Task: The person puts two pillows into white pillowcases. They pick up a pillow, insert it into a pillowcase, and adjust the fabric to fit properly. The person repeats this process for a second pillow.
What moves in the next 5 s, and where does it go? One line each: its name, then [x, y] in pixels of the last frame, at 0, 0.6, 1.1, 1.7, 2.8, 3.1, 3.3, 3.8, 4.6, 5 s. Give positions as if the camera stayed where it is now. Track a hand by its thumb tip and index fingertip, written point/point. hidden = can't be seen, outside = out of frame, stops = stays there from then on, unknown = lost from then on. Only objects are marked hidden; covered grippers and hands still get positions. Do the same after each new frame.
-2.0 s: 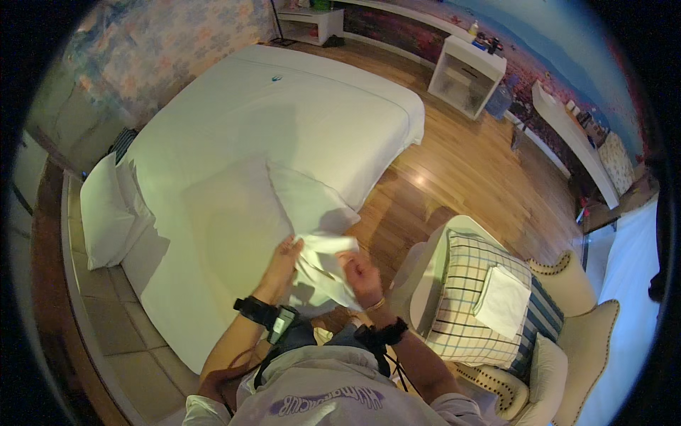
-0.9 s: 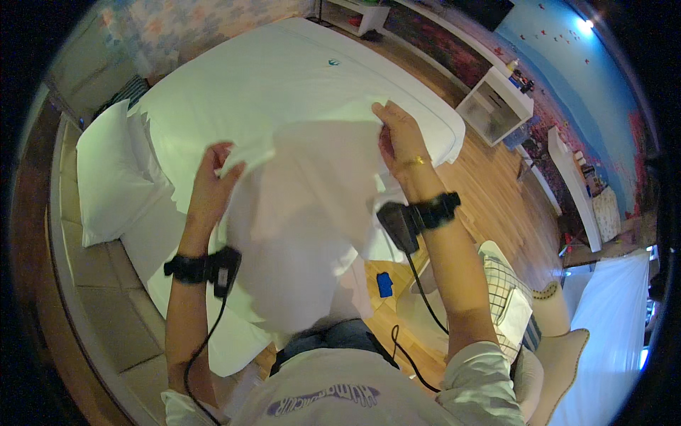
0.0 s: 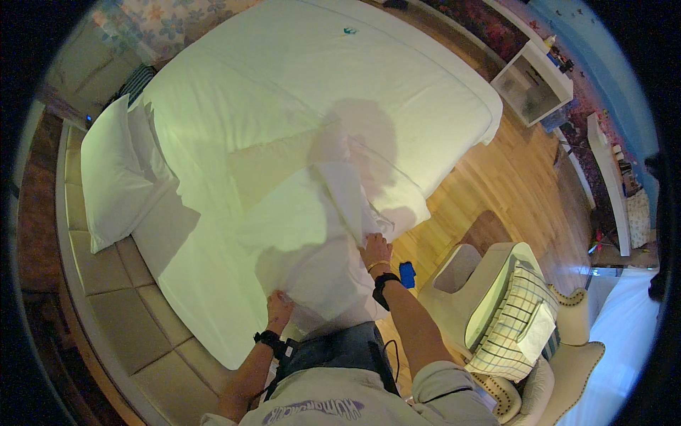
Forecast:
white pillowcase: [314, 245] [328, 252] [292, 202] [313, 212] [308, 223] [286, 131] [261, 53] [304, 104] [299, 106] [291, 120]
left hand: [293, 302]/[280, 292] [280, 303]/[281, 306] [204, 189]/[210, 185] [308, 268]/[298, 253] [245, 253]/[250, 261] [206, 131]/[215, 126] [168, 55]/[168, 49] [255, 144]/[257, 141] [246, 140]/[248, 143] [227, 151]/[236, 158]
right hand: [360, 249]/[370, 237] [399, 234]/[394, 237] [377, 151]/[371, 150] [330, 238]/[327, 224] [389, 211]/[393, 208] [370, 94]/[373, 86] [386, 13]/outside [365, 116]/[369, 121] [358, 138]/[359, 130] [357, 165]/[354, 157]

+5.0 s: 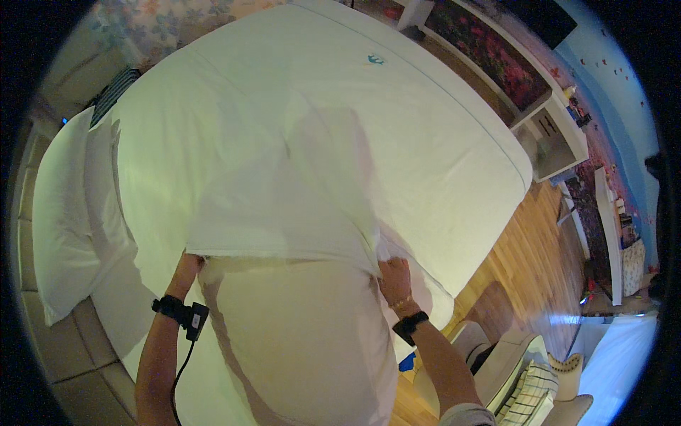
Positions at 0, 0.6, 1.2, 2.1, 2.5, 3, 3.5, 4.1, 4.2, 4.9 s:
white pillowcase: [293, 197] [276, 196] [280, 201] [288, 192] [251, 210] [263, 227] [272, 241] [290, 242] [291, 247] [289, 252]
cream pillow: [301, 335] [301, 335] [301, 335] [328, 332] [317, 344] [323, 358] [326, 363] [323, 372] [324, 370] [314, 351]
left hand: [195, 237]/[208, 244] [180, 253]/[180, 247] [212, 241]/[212, 236] [221, 250]/[218, 234] [202, 280]/[209, 280] [237, 332]/[230, 319] [237, 350]/[238, 344] [236, 325]/[233, 314] [233, 328]/[228, 318] [226, 305]/[222, 291]
right hand: [382, 272]/[380, 263] [367, 235]/[365, 230] [388, 286]/[388, 282] [307, 335]/[302, 318] [282, 319]/[250, 300] [268, 320]/[259, 297] [288, 341]/[282, 321] [408, 312]/[409, 303] [401, 333]/[402, 326] [370, 267]/[369, 254]

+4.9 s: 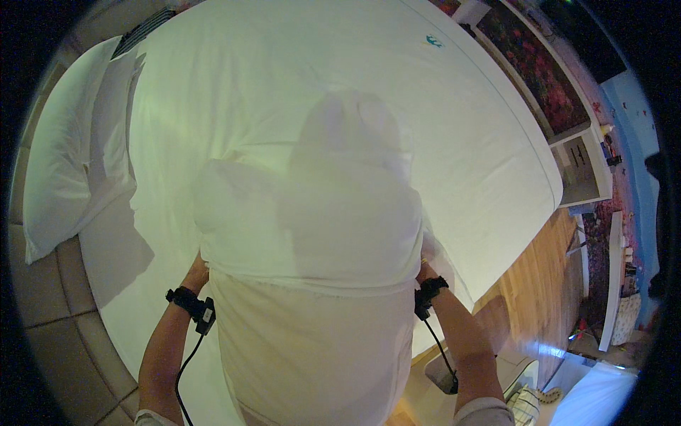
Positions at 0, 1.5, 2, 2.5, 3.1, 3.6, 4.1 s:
white pillowcase: [309, 213] [279, 249] [325, 270] [337, 295] [326, 277] [335, 282] [393, 321]
cream pillow: [311, 330] [319, 360] [320, 383] [326, 407] [328, 394] [328, 394] outside
left hand: [223, 262]/[222, 244] [247, 389]/[249, 384] [270, 358]/[275, 351] [281, 410]/[286, 402] [292, 403]/[293, 394] [281, 397]/[276, 381] outside/[291, 407]
right hand: [395, 248]/[396, 234] [394, 289]/[391, 276] [381, 361]/[386, 353] [374, 409]/[382, 403] [390, 343]/[387, 333] [389, 359]/[384, 340] outside

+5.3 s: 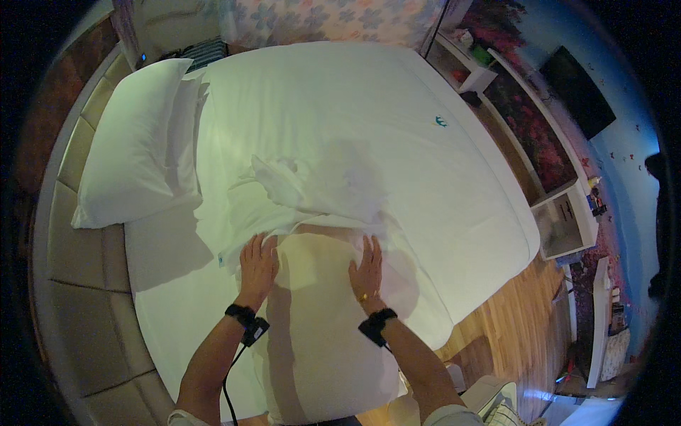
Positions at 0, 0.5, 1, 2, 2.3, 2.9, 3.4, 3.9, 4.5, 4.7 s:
white pillowcase: [303, 202] [301, 205] [299, 213] [304, 262] [302, 255] [304, 266] [308, 262] [354, 246] [287, 275] [281, 275]
cream pillow: [325, 314] [329, 314] [329, 314] [328, 372] [320, 357] [327, 372] [342, 381] [378, 389] [329, 397] [326, 400]
left hand: [272, 261]/[270, 239] [291, 252]/[294, 246] [279, 284]/[276, 262] [271, 365]/[269, 355] [236, 316]/[237, 308] [265, 354]/[262, 335] [313, 342]/[324, 321] [294, 409]/[290, 398] [256, 406]/[250, 402] [251, 404]/[246, 398]
right hand: [357, 262]/[368, 239] [360, 195]/[363, 195] [353, 230]/[346, 203] [382, 336]/[374, 326] [381, 313]/[379, 302] [384, 330]/[386, 323] [371, 352]/[373, 358] [311, 415]/[323, 403] [319, 322]/[319, 310] [316, 324]/[314, 313]

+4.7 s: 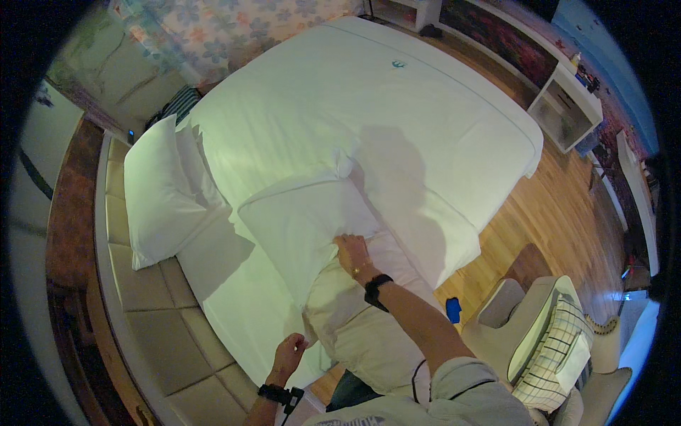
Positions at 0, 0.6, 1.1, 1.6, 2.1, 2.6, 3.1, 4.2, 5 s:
white pillowcase: [298, 224] [301, 233] [300, 240] [298, 253] [291, 256] [305, 258] [312, 271] [336, 252] [321, 280]
cream pillow: [367, 319] [372, 330] [370, 321] [360, 342] [355, 341] [363, 330] [362, 335] [350, 340] [330, 372]
left hand: [307, 343]/[302, 338] [314, 310]/[313, 304] [309, 309]/[305, 302] [321, 321]/[322, 317] [316, 322]/[312, 317] [294, 332]/[288, 326] [286, 349]/[283, 342] [271, 316]/[268, 313] [281, 321]/[279, 318]
right hand: [339, 254]/[335, 246] [352, 266]/[351, 260] [377, 262]/[378, 261] [339, 297]/[346, 286] [346, 277]/[347, 268] [368, 268]/[366, 263] [415, 288]/[416, 283] [422, 306]/[423, 298] [374, 330]/[368, 318]

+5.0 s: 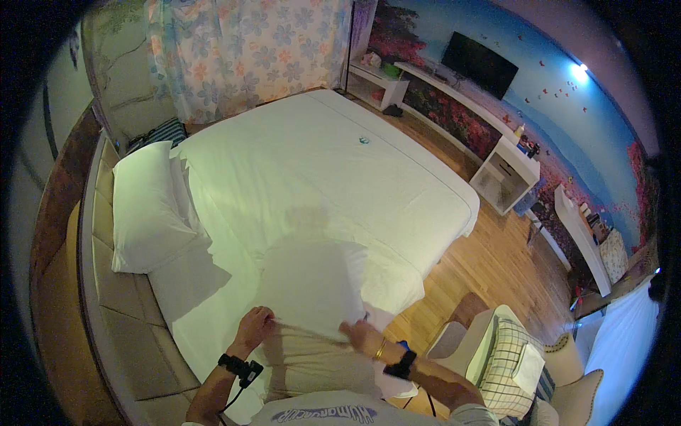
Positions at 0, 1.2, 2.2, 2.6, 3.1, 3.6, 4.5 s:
white pillowcase: [311, 288] [315, 282] [314, 281] [314, 283] [312, 343] [336, 305] [324, 309]
cream pillow: [319, 362] [318, 354] [325, 346] [323, 342] [335, 265] [340, 235] [332, 237]
left hand: [274, 323]/[272, 320] [266, 318]/[264, 313] [263, 329]/[258, 321] [265, 330]/[265, 330] [245, 259]/[258, 248] [297, 278]/[293, 276] [255, 258]/[272, 257]
right hand: [351, 328]/[346, 319] [349, 330]/[347, 321] [358, 321]/[363, 306] [364, 334]/[363, 327] [427, 256]/[417, 250] [397, 256]/[396, 250] [402, 257]/[404, 248]

